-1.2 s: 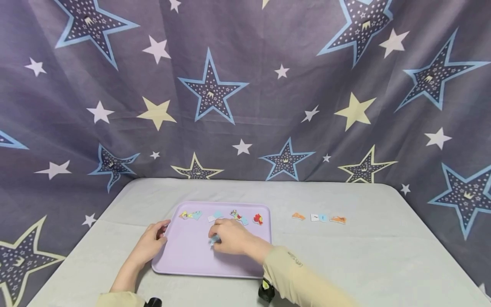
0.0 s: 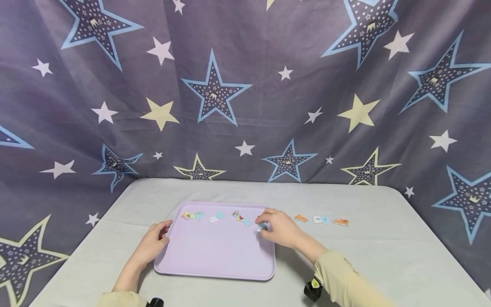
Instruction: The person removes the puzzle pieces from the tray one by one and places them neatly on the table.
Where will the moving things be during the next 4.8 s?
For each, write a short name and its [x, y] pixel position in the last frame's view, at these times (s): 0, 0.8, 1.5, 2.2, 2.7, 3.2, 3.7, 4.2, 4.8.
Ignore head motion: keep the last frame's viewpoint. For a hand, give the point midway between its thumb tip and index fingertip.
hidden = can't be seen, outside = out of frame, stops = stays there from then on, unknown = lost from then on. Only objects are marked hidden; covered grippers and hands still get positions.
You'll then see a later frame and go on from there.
small light blue puzzle piece: [262, 227] [299, 223] [329, 221] [351, 221] [355, 223] stops
right hand: [254, 226] [291, 220] [322, 220] [342, 219] [347, 222] [347, 222] [347, 222] [329, 215] [293, 210]

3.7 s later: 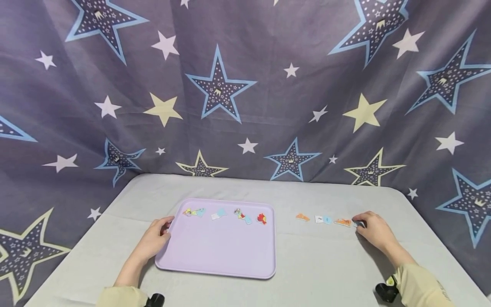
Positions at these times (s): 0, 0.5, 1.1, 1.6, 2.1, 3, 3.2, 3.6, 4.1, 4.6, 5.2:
red puzzle piece: [262, 218] [262, 218] [262, 218] [262, 218] [262, 218] [261, 217] [261, 217] [261, 218] [260, 218] [259, 219] [272, 214]
right hand: [349, 223] [332, 215] [295, 210] [274, 208] [262, 213] [254, 217] [255, 217] [254, 218] [253, 219] [253, 219] [264, 214]

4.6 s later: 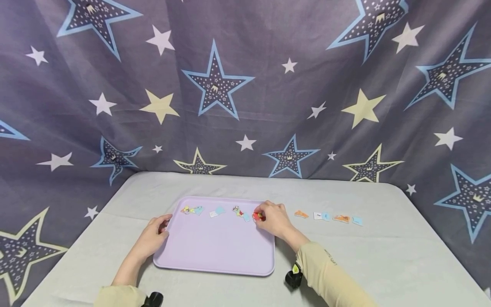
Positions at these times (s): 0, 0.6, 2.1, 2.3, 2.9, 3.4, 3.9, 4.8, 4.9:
red puzzle piece: [258, 217] [270, 211] [303, 224] stops
right hand: [252, 217] [263, 212] [296, 223] [296, 225] [297, 227] [295, 226] [285, 219] [253, 212] [250, 212]

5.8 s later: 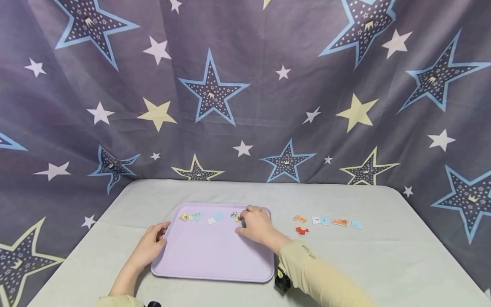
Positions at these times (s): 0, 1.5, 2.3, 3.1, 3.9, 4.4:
multicolored cartoon puzzle piece with blue end: [239, 219] [236, 226] [246, 226] [272, 226] [300, 226] [311, 226]
right hand: [234, 224] [232, 227] [241, 226] [266, 226] [294, 224] [306, 225]

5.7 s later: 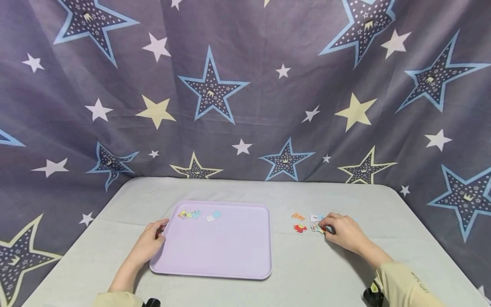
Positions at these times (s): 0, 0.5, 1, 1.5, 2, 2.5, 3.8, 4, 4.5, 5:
white and light blue puzzle piece: [213, 216] [213, 216] [213, 216] [213, 216] [213, 216] [213, 216] [213, 217] [213, 218] [214, 220] [217, 226]
right hand: [316, 228] [316, 229] [312, 224] [287, 219] [260, 218] [236, 222] [209, 217] [209, 217] [209, 222] [213, 227]

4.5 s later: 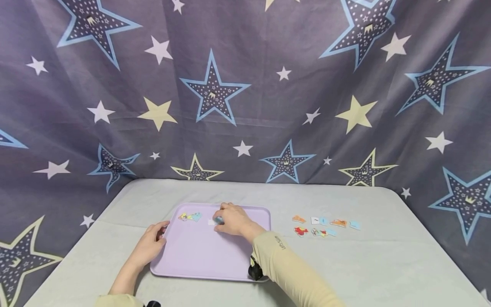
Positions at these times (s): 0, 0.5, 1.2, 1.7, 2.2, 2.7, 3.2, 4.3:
white and light blue puzzle piece: [215, 222] [218, 228] [219, 236] [226, 237] [238, 238] [252, 235] [269, 233] [306, 228]
right hand: [210, 223] [214, 229] [216, 237] [220, 238] [232, 238] [245, 236] [261, 233] [298, 228]

